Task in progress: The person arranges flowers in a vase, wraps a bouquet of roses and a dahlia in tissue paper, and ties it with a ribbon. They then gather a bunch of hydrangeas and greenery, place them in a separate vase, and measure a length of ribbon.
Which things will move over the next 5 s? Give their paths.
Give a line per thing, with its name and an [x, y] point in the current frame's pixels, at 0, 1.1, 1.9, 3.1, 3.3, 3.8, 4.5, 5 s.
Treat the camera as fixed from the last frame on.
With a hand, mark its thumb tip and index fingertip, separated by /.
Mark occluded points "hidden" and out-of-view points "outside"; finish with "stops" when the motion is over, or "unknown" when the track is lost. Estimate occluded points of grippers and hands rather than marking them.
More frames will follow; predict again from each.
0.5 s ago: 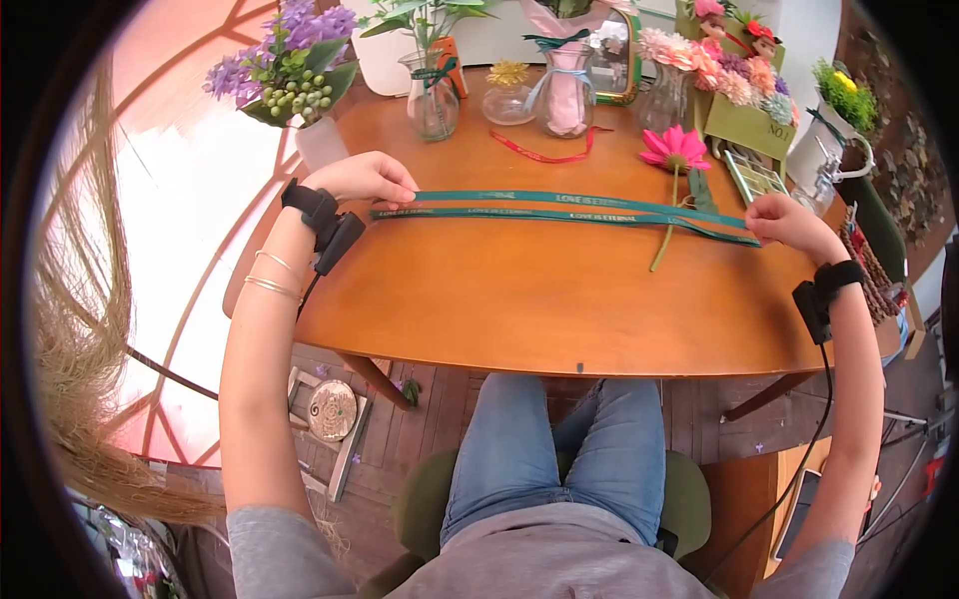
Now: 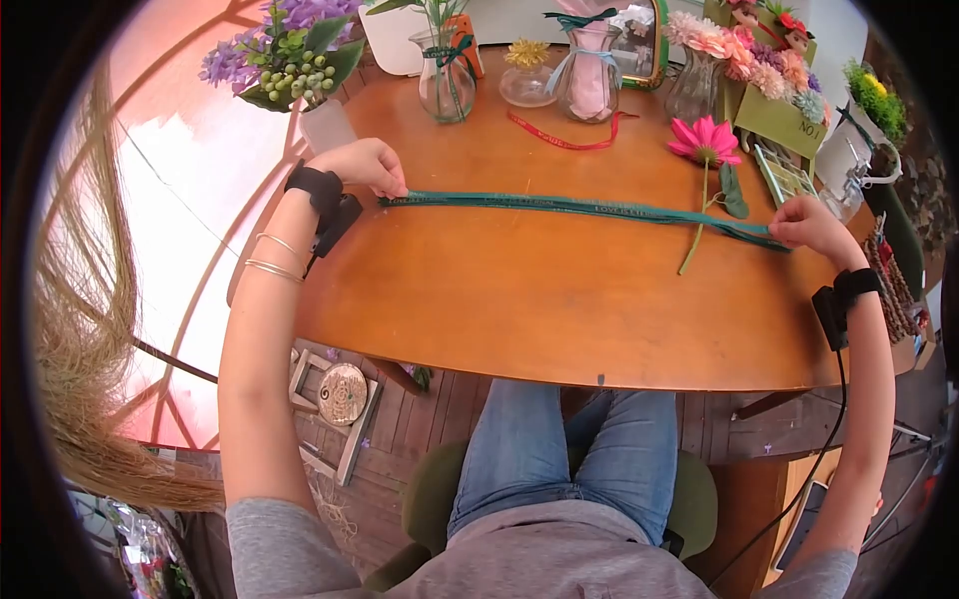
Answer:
teal printed ribbon: [587, 205] [625, 206] [626, 210] [623, 208] [615, 207] stops
left hand: [400, 192]/[396, 194] [387, 202]/[378, 195] [384, 202]/[371, 196] [522, 203]/[527, 188] [520, 207]/[525, 201] [519, 203]/[526, 201] [509, 209]/[519, 201] [467, 207]/[473, 201]
right hand: [776, 231]/[779, 237] [782, 227]/[783, 235] [776, 243]/[788, 248] [694, 226]/[690, 200] [681, 228]/[672, 205] [680, 223]/[672, 211] unknown

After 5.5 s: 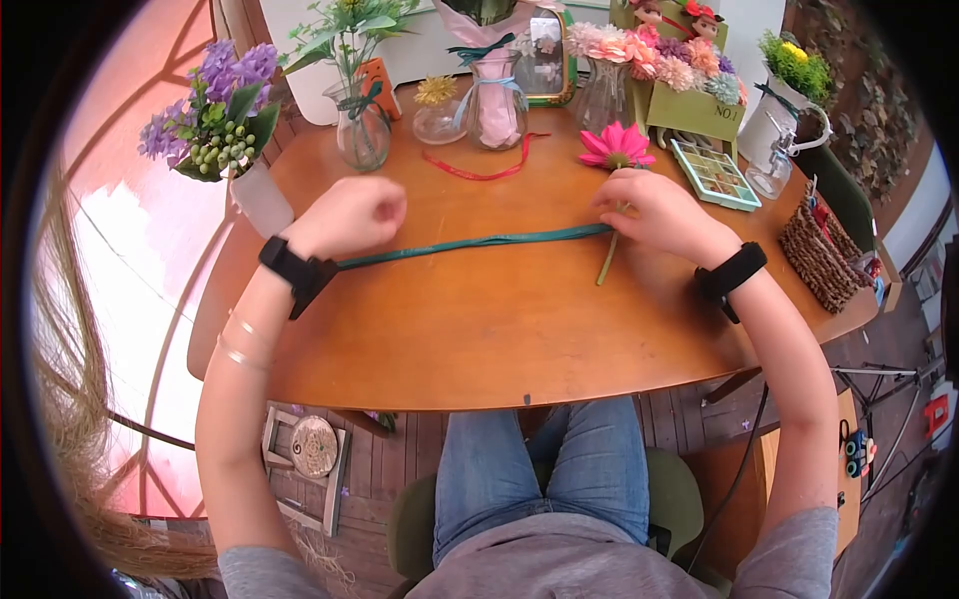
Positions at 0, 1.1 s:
red ribbon: [487, 177] [503, 209]
left hand: [390, 225]/[392, 221] [448, 210]/[439, 205]
right hand: [614, 218]/[606, 208] [564, 215]/[563, 222]

